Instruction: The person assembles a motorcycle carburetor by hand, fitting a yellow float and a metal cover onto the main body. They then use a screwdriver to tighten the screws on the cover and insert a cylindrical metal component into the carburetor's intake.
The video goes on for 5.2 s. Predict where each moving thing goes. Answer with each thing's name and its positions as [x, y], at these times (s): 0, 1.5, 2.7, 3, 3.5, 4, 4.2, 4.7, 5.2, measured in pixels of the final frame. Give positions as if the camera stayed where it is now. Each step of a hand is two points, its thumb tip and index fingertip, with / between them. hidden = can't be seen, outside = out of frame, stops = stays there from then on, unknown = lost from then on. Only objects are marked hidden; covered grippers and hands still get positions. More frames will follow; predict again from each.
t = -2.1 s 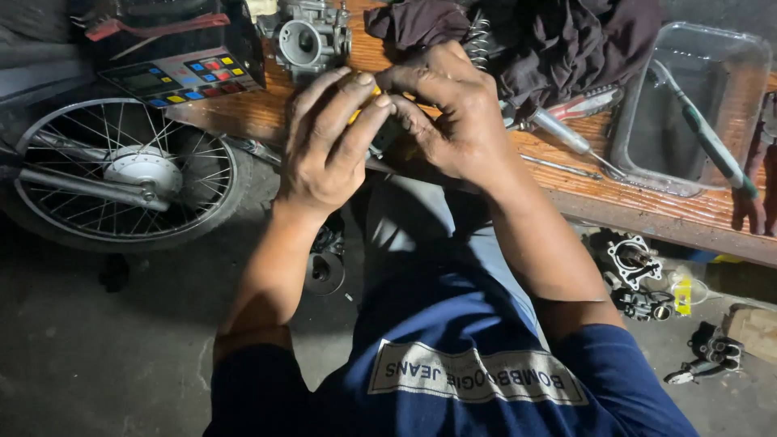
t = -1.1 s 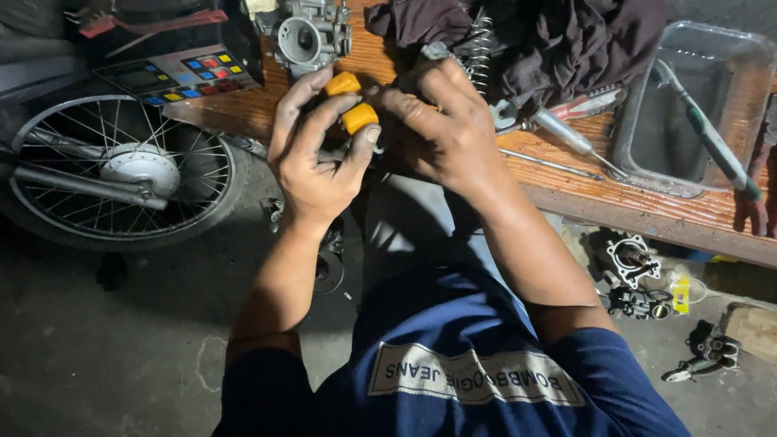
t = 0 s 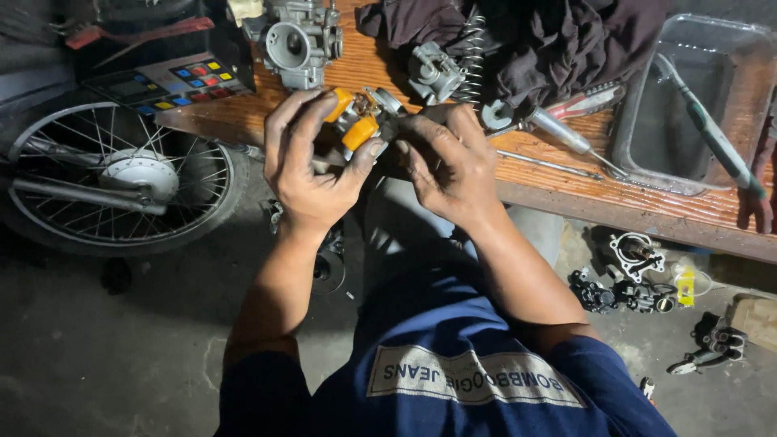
yellow carburetor float: [352, 120] [364, 122] [358, 126] [351, 124] [335, 125] [335, 101] [347, 112] [353, 115] [359, 121]
metal carburetor main body: [369, 126] [367, 125] [359, 131] [356, 132] [351, 135] [338, 141] [345, 143] [350, 137] [354, 139]
left hand: [376, 142]/[330, 99] [380, 136]/[355, 95] [384, 138]/[339, 95] [375, 142]/[333, 94] [349, 157]/[317, 101] [389, 157]/[297, 82] [366, 134]/[319, 88] [380, 137]/[323, 92] [381, 142]/[335, 95]
right hand: [405, 140]/[407, 121] [404, 126]/[402, 113] [395, 120]/[396, 115] [397, 119]/[399, 117] [390, 127]/[399, 88] [364, 99]/[371, 90] [372, 98]/[380, 101] [363, 90]/[370, 85] [369, 92]/[371, 89]

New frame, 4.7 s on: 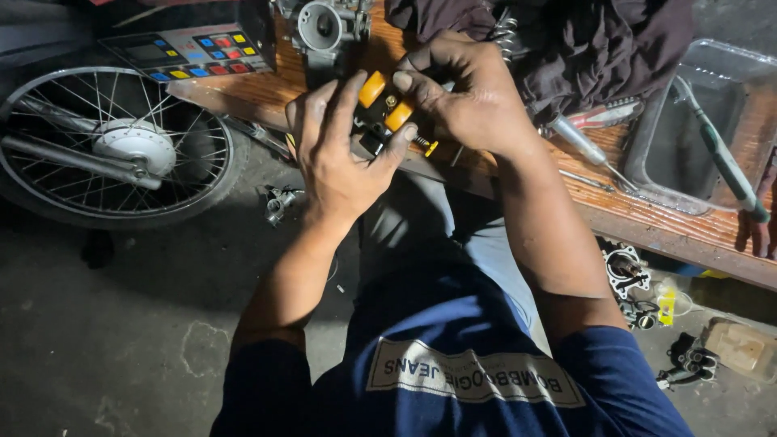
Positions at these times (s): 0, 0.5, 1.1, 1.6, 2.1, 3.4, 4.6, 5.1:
yellow carburetor float: [386, 102] [391, 109] [392, 114] stops
left hand: [412, 126]/[361, 75] [412, 131]/[373, 78] [412, 135]/[377, 90] [410, 139]/[385, 93] [406, 140]/[387, 95] [405, 146]/[389, 95] [407, 144]/[377, 94] [408, 142]/[379, 91]
right hand: [399, 78]/[405, 74] [403, 81]/[405, 78] [431, 113]/[433, 106] [429, 113]/[434, 118] [426, 117]/[428, 115] [422, 105]/[425, 108] [412, 99]/[417, 100] [411, 101]/[414, 96]

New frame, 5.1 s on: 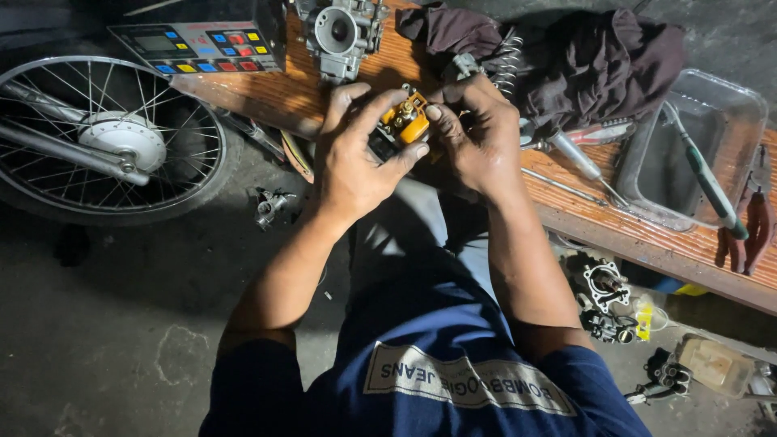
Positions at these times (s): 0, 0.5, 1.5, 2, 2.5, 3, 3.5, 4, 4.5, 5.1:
yellow carburetor float: [407, 120] [406, 117] [408, 113] [408, 111] [408, 113] [406, 113] [406, 111] [424, 115] [436, 118] [431, 116]
metal carburetor main body: [399, 127] [401, 123] [404, 122] [406, 120] [406, 121] [400, 125] [403, 131] [425, 122] [438, 127] [431, 127]
left hand: [424, 146]/[400, 94] [422, 143]/[398, 91] [419, 144]/[389, 81] [416, 156]/[380, 85] [415, 157]/[378, 90] [419, 158]/[374, 94] [415, 167]/[379, 99] [442, 173]/[386, 99] [439, 173]/[389, 104] [438, 165]/[396, 94]
right hand: [430, 105]/[432, 102] [430, 106]/[434, 103] [440, 121]/[442, 111] [484, 112]/[488, 108] [464, 122]/[463, 117] [445, 104]/[444, 92] [419, 102]/[423, 93] [626, 86]/[628, 84] [532, 111]/[542, 92] [481, 106]/[480, 53]

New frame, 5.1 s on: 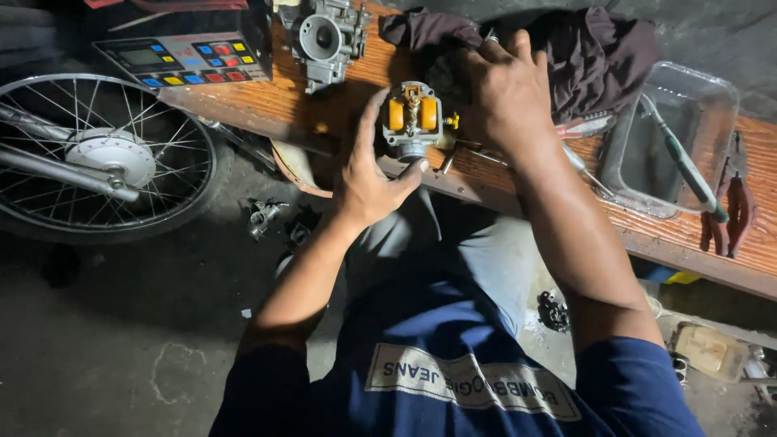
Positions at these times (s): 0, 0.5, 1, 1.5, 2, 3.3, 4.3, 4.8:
yellow carburetor float: [412, 112] [403, 115] [396, 120] [375, 132] stops
metal carburetor main body: [412, 121] [406, 125] [401, 128] [384, 141] stops
metal float bowl cover: [449, 75] [450, 71] [481, 42] [477, 65] [467, 98] [382, 71] [387, 71] [391, 60]
left hand: [425, 163]/[379, 96] [420, 164]/[378, 94] [415, 163]/[378, 92] [433, 144]/[388, 52] [491, 142]/[437, 57] [380, 97]/outside [373, 102]/[405, 18] [363, 105]/[421, 22]
right hand: [463, 104]/[459, 53] [469, 83]/[489, 75] [504, 39]/[502, 26] [518, 46]/[491, 34] [528, 66]/[488, 53] [458, 29]/[453, 81] [477, 17]/[439, 49] [450, 46]/[429, 27]

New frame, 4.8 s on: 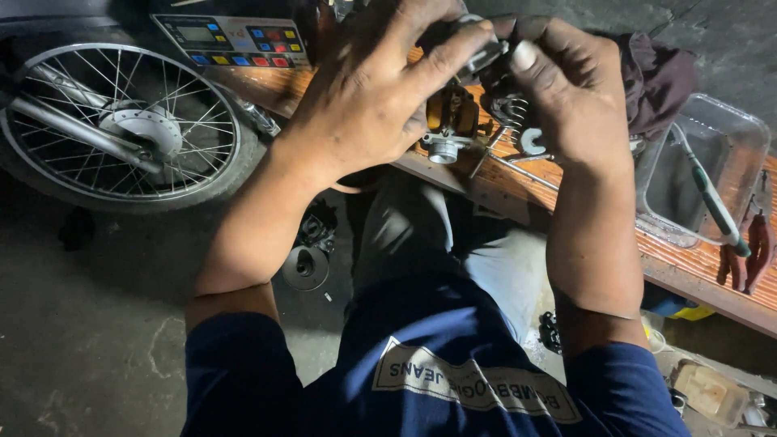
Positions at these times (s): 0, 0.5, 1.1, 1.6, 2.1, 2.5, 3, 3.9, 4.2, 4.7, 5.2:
metal float bowl cover: [476, 53] [493, 54] [480, 43] [479, 40] [482, 50] [469, 90] [456, 106] [454, 113] [454, 112] [455, 110] [474, 114]
left hand: [412, 100]/[490, 26] [446, 60]/[503, 39] [426, 67]/[456, 21] [426, 71]/[441, 37] [427, 76]/[446, 56] [435, 121]/[439, 85] [434, 134]/[438, 75] [432, 139]/[437, 82] [430, 129]/[439, 78] [473, 159]/[436, 79] [482, 149]/[454, 82]
right hand: [513, 51]/[492, 32] [489, 93]/[488, 44] [516, 71]/[505, 44] [520, 58]/[490, 39] [511, 89]/[506, 51] [501, 119]/[482, 61] [468, 135]/[476, 85] [468, 141]/[473, 94] [459, 141]/[478, 92] [471, 147]/[487, 103] [487, 162]/[505, 128]

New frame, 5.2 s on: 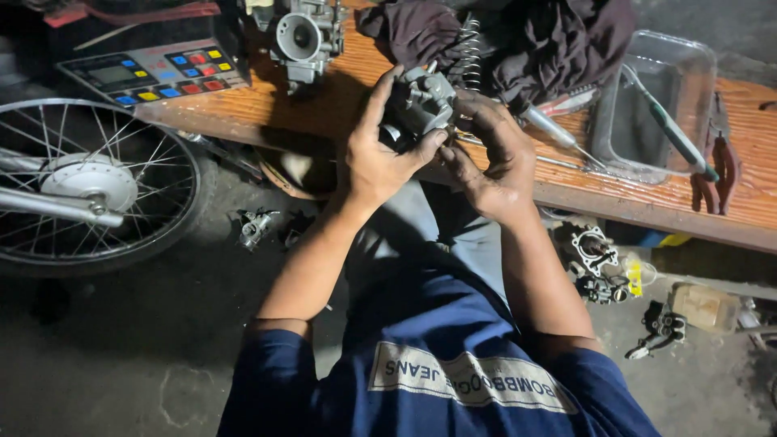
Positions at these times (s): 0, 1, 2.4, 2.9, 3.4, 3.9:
metal carburetor main body: [408, 124] [501, 161] [462, 150] [458, 147] [471, 148] [488, 150]
metal float bowl cover: [422, 100] [507, 138] [469, 136] [472, 132] [483, 134] [499, 137]
large dark purple rag: [563, 47] [563, 47] [572, 45] [531, 43] [479, 40] [522, 44]
left hand: [439, 133]/[394, 71] [506, 183]/[478, 109] [476, 174]/[437, 116] [477, 171]/[439, 112] [490, 174]/[454, 110] [502, 180]/[469, 112]
right hand: [446, 148]/[456, 108] [639, 170]/[651, 162] [604, 84]/[625, 16] [568, 52]/[571, 24] [513, 40]/[512, 17] [635, 73]/[638, 62]

